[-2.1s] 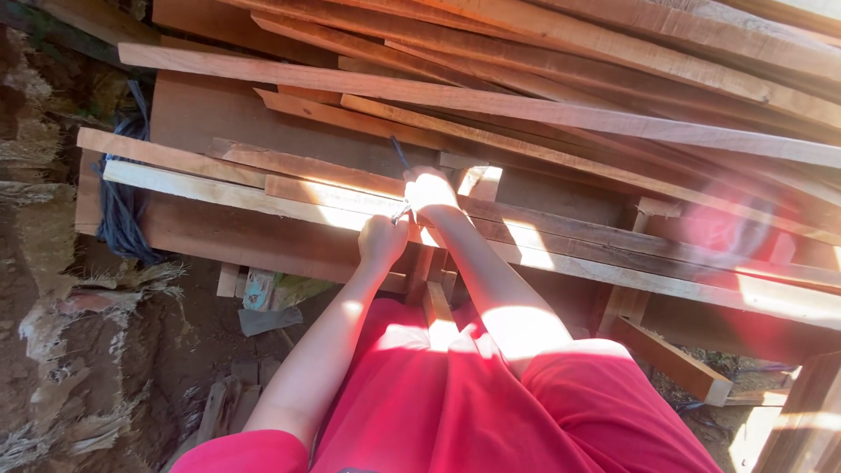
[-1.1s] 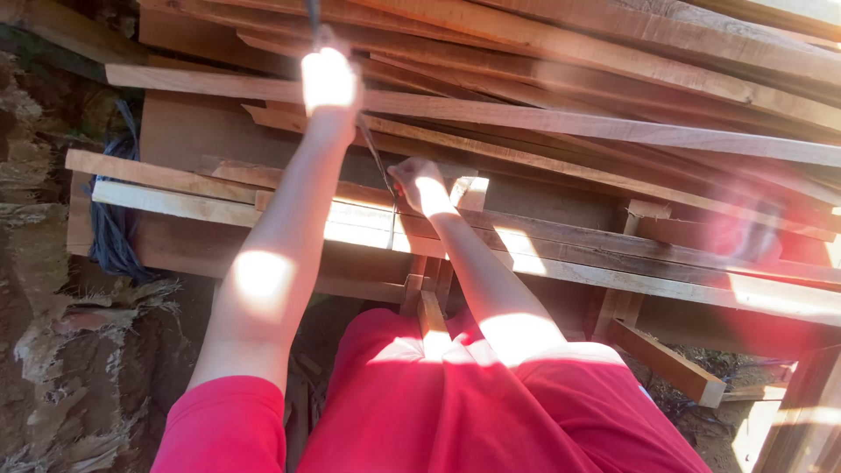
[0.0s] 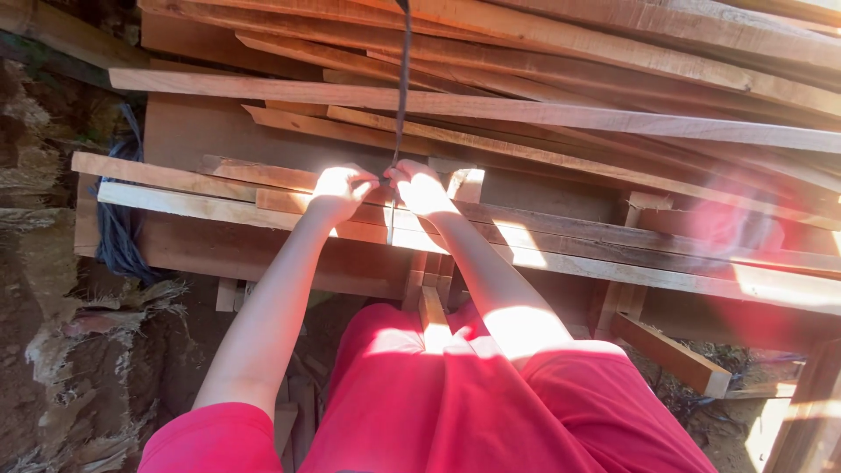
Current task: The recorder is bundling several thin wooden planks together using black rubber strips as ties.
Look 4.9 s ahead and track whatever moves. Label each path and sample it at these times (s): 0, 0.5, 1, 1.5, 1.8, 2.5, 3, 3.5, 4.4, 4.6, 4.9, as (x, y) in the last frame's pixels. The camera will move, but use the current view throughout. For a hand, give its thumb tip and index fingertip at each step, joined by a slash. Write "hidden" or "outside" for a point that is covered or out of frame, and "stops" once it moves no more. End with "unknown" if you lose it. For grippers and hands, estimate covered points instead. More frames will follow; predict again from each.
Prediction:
black rubber strip: (394, 171) (392, 172) (387, 185) (388, 188) (392, 199) (388, 196) (393, 188) stops
left hand: (372, 184)/(373, 180) (386, 179)/(384, 181) (385, 181)/(385, 182) (388, 182)/(388, 185) (398, 184)/(398, 192) (385, 160)/(392, 176) (389, 150)/(384, 165) (387, 149)/(392, 166) (387, 143)/(390, 162) (384, 141)/(386, 160) (399, 194)/(390, 180)
right hand: (388, 174)/(388, 184) (387, 176)/(391, 172) (392, 185)/(384, 182) (388, 193)/(396, 189) (392, 192)/(399, 184) (402, 186)/(401, 185) (405, 212)/(408, 210) (398, 210)/(410, 217) (416, 221)/(410, 219) (411, 223)/(401, 220) (428, 251)/(447, 241)

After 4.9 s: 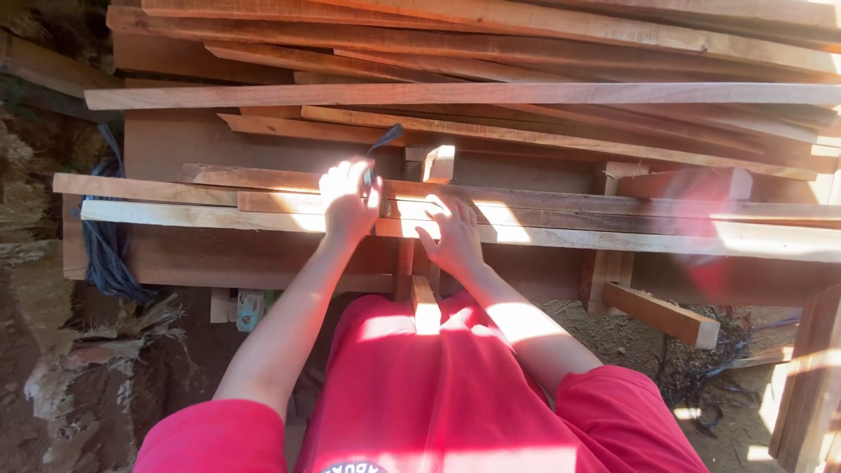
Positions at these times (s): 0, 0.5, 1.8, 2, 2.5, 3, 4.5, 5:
black rubber strip: (369, 180) (379, 198) stops
black rubber strip: hidden hidden hidden hidden hidden (104, 275) (260, 293) (518, 272)
left hand: (379, 179)/(370, 166) (406, 252)/(383, 222) (315, 265)/(311, 255) (209, 289)/(221, 282) (65, 298)/(67, 292) (96, 282)/(93, 280) (137, 252)/(136, 250) (449, 236)/(442, 223)
right hand: (412, 232)/(429, 222) (439, 260)/(456, 239) (362, 265)/(371, 230) (263, 266)/(268, 231) (98, 285)/(106, 272) (111, 280)/(121, 270) (268, 222)/(268, 221) (512, 242)/(506, 235)

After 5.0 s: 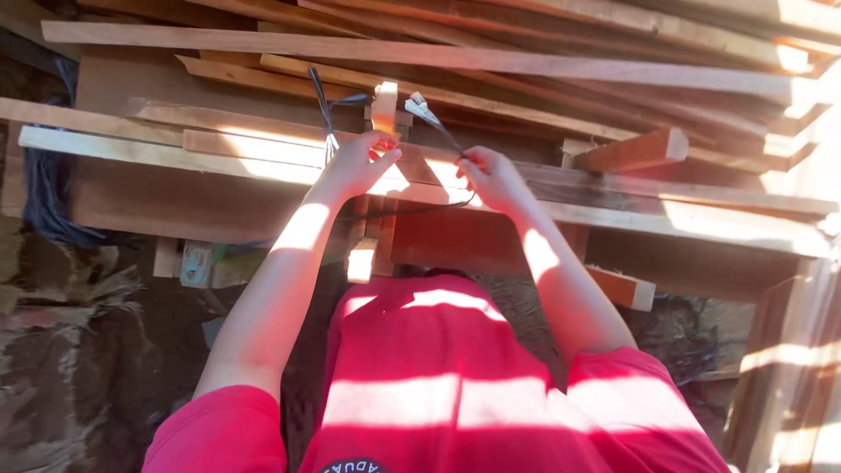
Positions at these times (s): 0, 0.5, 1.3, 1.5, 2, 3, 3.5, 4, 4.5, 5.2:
black rubber strip: (467, 198) (531, 227) (583, 159) (580, 154) (581, 156) (554, 215) (554, 219) (499, 259) (503, 236) (533, 153)
left hand: (394, 156)/(391, 147) (489, 176)/(481, 151) (540, 182)/(527, 145) (541, 182)/(530, 145) (537, 175)/(531, 145) (533, 164)/(527, 152) (536, 163)/(529, 149) (536, 166)/(529, 152) (536, 147)/(518, 157) (556, 139)/(546, 148)
right hand: (459, 165)/(455, 162) (550, 177)/(545, 177) (580, 164)/(581, 161) (579, 163)/(580, 160) (584, 163)/(584, 161) (564, 141)/(566, 146) (565, 152)/(565, 156) (521, 244)/(517, 248) (518, 215)/(511, 217) (508, 215)/(507, 213)

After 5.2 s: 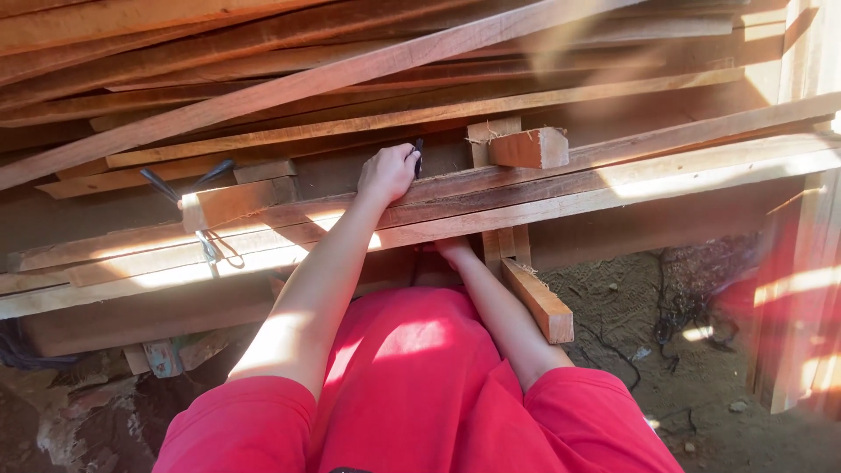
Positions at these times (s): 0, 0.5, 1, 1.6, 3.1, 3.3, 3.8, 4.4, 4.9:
black rubber strip: (418, 160) (416, 161) (407, 185) (420, 190) (418, 174) (423, 184) (424, 179) (418, 172) (417, 172)
left hand: (416, 156)/(415, 162) (412, 142)/(415, 150) (402, 177)/(410, 186) (403, 176)/(410, 189) (408, 185)/(415, 178) (408, 168)/(411, 178) (403, 163)/(409, 172) (425, 173)/(421, 179) (414, 155)/(416, 160)
right hand: (422, 225)/(426, 219) (420, 238)/(417, 236) (433, 239)/(433, 257) (427, 137)/(411, 141) (411, 194)/(412, 190) (418, 194)/(417, 193) (425, 181)/(424, 185) (419, 178)/(413, 175) (413, 172)/(416, 192)

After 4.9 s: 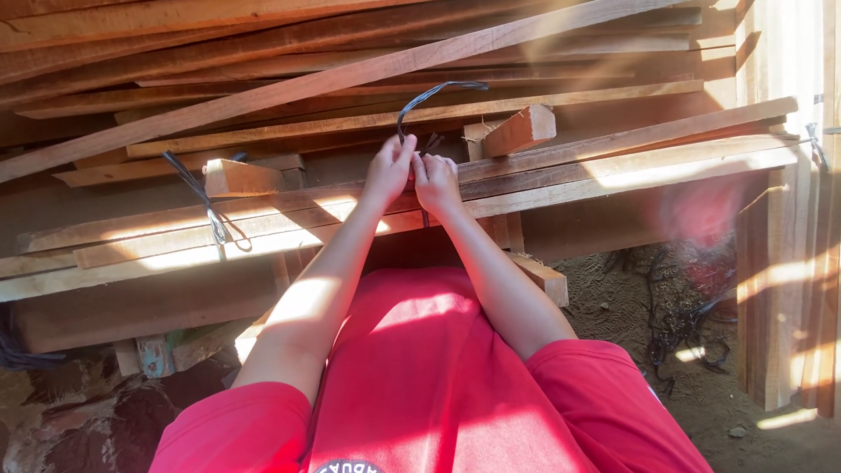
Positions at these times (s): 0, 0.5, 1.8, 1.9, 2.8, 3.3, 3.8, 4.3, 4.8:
black rubber strip: (415, 158) (420, 167) (408, 173) (410, 169) (412, 168) (408, 169) (408, 174) (417, 169) (417, 173)
left hand: (413, 139)/(414, 147) (416, 164)/(417, 161) (420, 158)/(418, 168) (417, 155)/(415, 166) (416, 140)/(411, 157) (410, 145)/(412, 168) (412, 149)/(418, 165) (410, 150)/(419, 166) (413, 141)/(421, 159)
right hand: (412, 156)/(415, 178) (420, 151)/(424, 161) (417, 172)/(411, 182) (415, 171)/(408, 180) (414, 188)/(417, 193) (410, 187)/(416, 192) (410, 185)/(416, 187) (422, 171)/(421, 185) (415, 193)/(416, 198)

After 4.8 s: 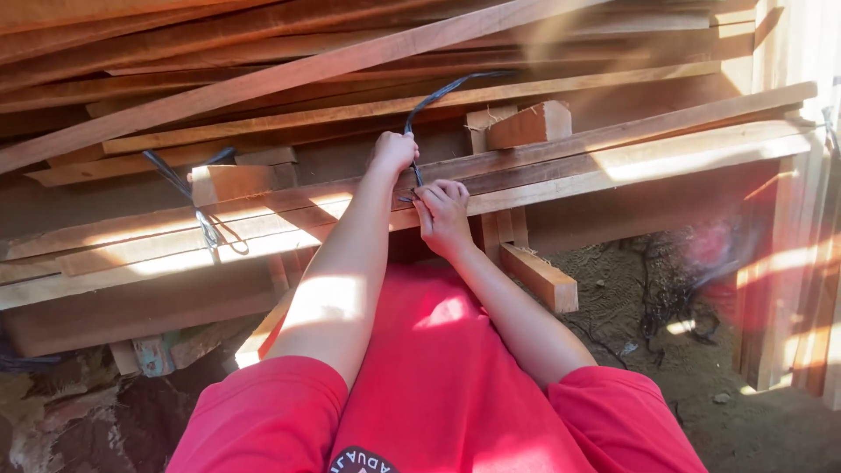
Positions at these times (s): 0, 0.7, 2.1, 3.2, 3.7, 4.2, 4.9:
black rubber strip: (415, 175) (408, 168) (414, 164) (404, 143) (398, 145) (412, 146) (416, 152)
left hand: (411, 139)/(419, 158) (411, 144)/(415, 158) (407, 136)/(414, 155) (399, 132)/(408, 147) (385, 126)/(391, 139) (381, 110)/(379, 113) (408, 148)/(407, 159)
right hand: (414, 199)/(415, 203) (402, 181)/(406, 197) (422, 148)/(410, 168) (407, 161)/(408, 157) (408, 154)/(405, 154) (405, 152)/(408, 167) (414, 147)/(414, 157)

